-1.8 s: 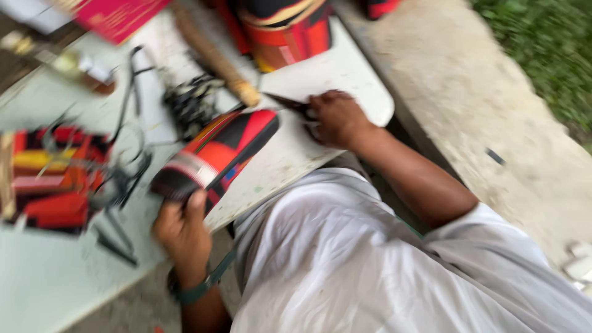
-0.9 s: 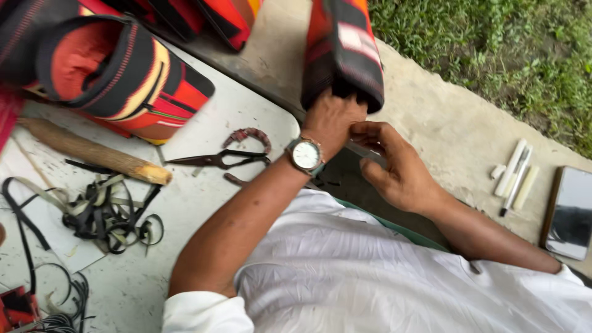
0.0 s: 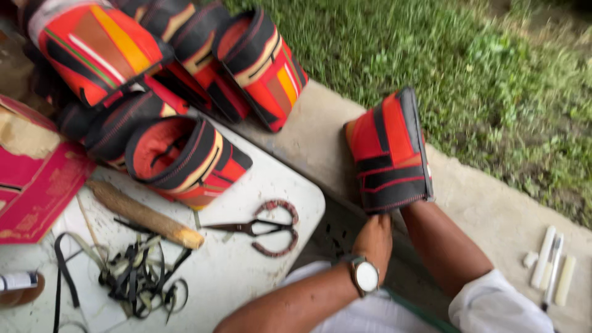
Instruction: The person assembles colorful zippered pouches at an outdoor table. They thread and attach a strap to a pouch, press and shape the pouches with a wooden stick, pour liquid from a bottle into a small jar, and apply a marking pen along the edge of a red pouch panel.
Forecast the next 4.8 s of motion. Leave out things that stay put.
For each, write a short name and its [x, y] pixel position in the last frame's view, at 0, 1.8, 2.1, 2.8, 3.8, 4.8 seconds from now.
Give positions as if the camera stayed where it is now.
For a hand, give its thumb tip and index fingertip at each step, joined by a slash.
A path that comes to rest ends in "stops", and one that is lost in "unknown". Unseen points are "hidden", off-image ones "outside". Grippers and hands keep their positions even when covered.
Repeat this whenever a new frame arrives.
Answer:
red and black patchwork zippered pouch with white stripe: [388, 153] [370, 166] [372, 159] [361, 135] [341, 164] [333, 153]
right hand: [369, 174]/[362, 153] [375, 207]/[360, 195] [354, 183]/[347, 171] [342, 126]/[330, 106] [309, 154]/[294, 128] [362, 211]/[348, 197]

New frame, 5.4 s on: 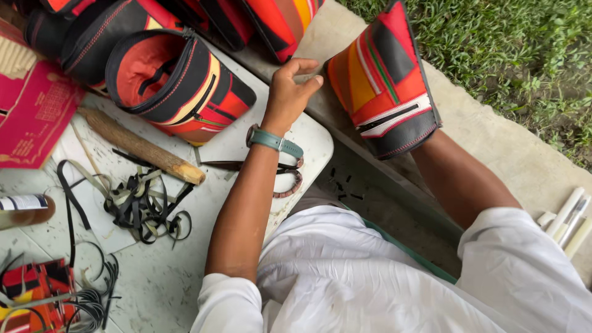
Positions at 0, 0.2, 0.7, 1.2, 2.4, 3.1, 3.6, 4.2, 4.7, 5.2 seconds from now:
red and black patchwork zippered pouch with white stripe: [384, 85] [382, 91] [372, 104] [384, 83] [376, 90] [362, 80] [375, 73] [388, 84] [386, 103] [322, 139]
left hand: [319, 79]/[316, 63] [303, 87]/[301, 79] [288, 84]/[287, 79] [314, 77]/[297, 54] [381, 65]/[346, 27] [366, 48]/[336, 16] [348, 39]/[319, 8] [359, 82]/[324, 64] [392, 159]/[344, 93] [317, 174]/[280, 143]
right hand: [353, 80]/[340, 43] [346, 85]/[336, 51] [334, 82]/[320, 51] [360, 61]/[343, 43] [348, 126]/[339, 97] [388, 139]/[378, 130] [370, 140]/[371, 132] [406, 126]/[413, 102] [396, 134]/[398, 119] [192, 160]/[176, 141]

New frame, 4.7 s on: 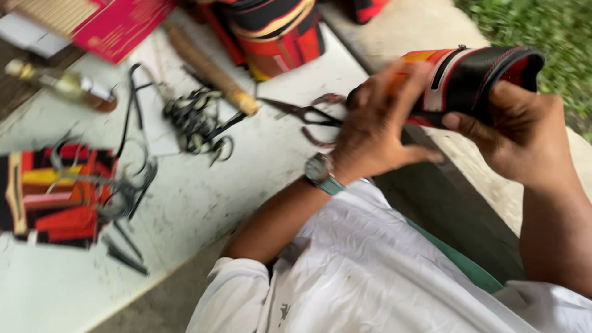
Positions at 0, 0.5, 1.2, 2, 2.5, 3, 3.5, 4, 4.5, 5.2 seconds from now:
red and black patchwork zippered pouch with white stripe: [449, 88] [369, 116] [341, 143] [397, 103] [466, 84] [462, 92] [452, 102] [467, 86] [455, 93] [461, 109]
wooden stick: [211, 70] [211, 70] [245, 62] outside outside outside outside [507, 86] [539, 71] outside
left hand: [433, 150]/[409, 69] [351, 151]/[329, 107] [362, 160]/[374, 142] [357, 130]/[353, 84] [436, 124]/[432, 41] [428, 141]/[417, 63] [419, 142]/[418, 71] [431, 133]/[437, 64] [424, 148]/[432, 70] [408, 138]/[433, 87]
right hand: [449, 119]/[456, 106] [250, 91]/[241, 70] [239, 65]/[233, 30] outside outside [531, 92]/outside [536, 91]/outside [481, 122]/[534, 52] [499, 103]/[577, 44] [486, 107]/[518, 65]

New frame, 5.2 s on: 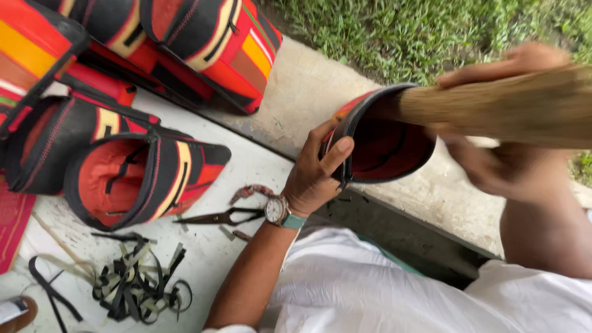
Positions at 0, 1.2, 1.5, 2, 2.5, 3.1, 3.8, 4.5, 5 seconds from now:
red and black patchwork zippered pouch with white stripe: [381, 134] [374, 118] [378, 115] [382, 109] [385, 113] [380, 128] [375, 120] [378, 107] [378, 107]
wooden stick: [490, 109] [441, 109] [442, 85] [465, 96] [473, 123] [443, 111] [435, 100] [455, 90] [429, 111]
left hand: [349, 167]/[348, 138] [367, 159]/[344, 117] [368, 156]/[339, 113] [372, 156]/[349, 108] [372, 157]/[350, 111] [345, 169]/[352, 141] [354, 162]/[338, 123] [371, 154]/[338, 106] [369, 156]/[345, 109]
right hand: [402, 139]/[411, 105] [389, 147]/[384, 123] [421, 115]/[437, 73] [414, 136]/[437, 76] [399, 149]/[412, 96] [408, 142]/[415, 104] [401, 134]/[420, 86] [402, 137]/[422, 80] [391, 141]/[395, 94]

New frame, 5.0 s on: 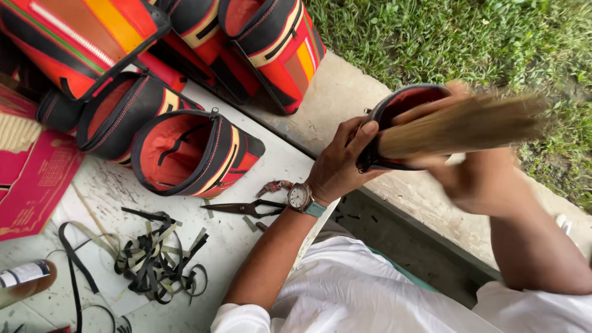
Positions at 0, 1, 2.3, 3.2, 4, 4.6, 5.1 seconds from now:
red and black patchwork zippered pouch with white stripe: [402, 125] [399, 147] [401, 127] [399, 125] [403, 128] [397, 127] [396, 114]
wooden stick: [458, 128] [460, 137] [466, 119] [446, 130] [496, 121] [436, 106] [451, 90]
left hand: [387, 171]/[372, 122] [363, 181]/[374, 145] [383, 171]/[362, 123] [384, 172]/[366, 120] [384, 170]/[369, 120] [385, 170]/[370, 119] [381, 160]/[366, 106]
right hand: [418, 153]/[428, 109] [440, 155]/[446, 120] [431, 155]/[465, 90] [400, 161]/[400, 130] [417, 153]/[416, 127] [410, 141]/[413, 117] [426, 126]/[430, 96]

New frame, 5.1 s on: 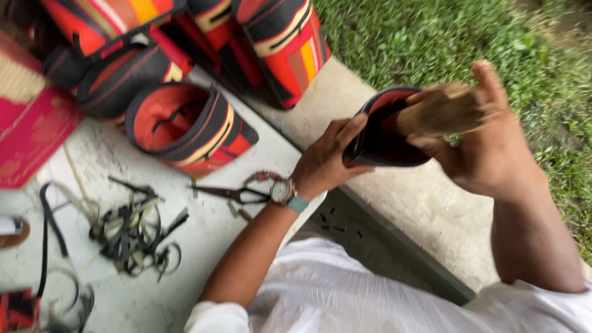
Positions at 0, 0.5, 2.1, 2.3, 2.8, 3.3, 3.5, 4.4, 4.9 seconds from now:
red and black patchwork zippered pouch with white stripe: [388, 128] [393, 97] [205, 167] [196, 170] [172, 186] [150, 199] [176, 186] [148, 219] [132, 223]
wooden stick: [442, 111] [482, 86] [384, 116] [379, 123] [242, 213] [241, 211] [242, 239] stops
left hand: [370, 171]/[361, 114] [375, 148]/[368, 73] [197, 206]/[150, 182] [196, 213]/[147, 190] [161, 228]/[137, 204] [165, 238]/[98, 236] [183, 225]/[119, 210] [146, 251]/[144, 212] [148, 255]/[117, 219]
right hand: [414, 140]/[421, 111] [435, 108]/[453, 66] [409, 59]/[408, 53] [391, 85]/[392, 71] [271, 195]/[266, 171] [211, 173]/[191, 157] [247, 158]/[220, 130] [197, 124]/[175, 108] [207, 213]/[199, 123]

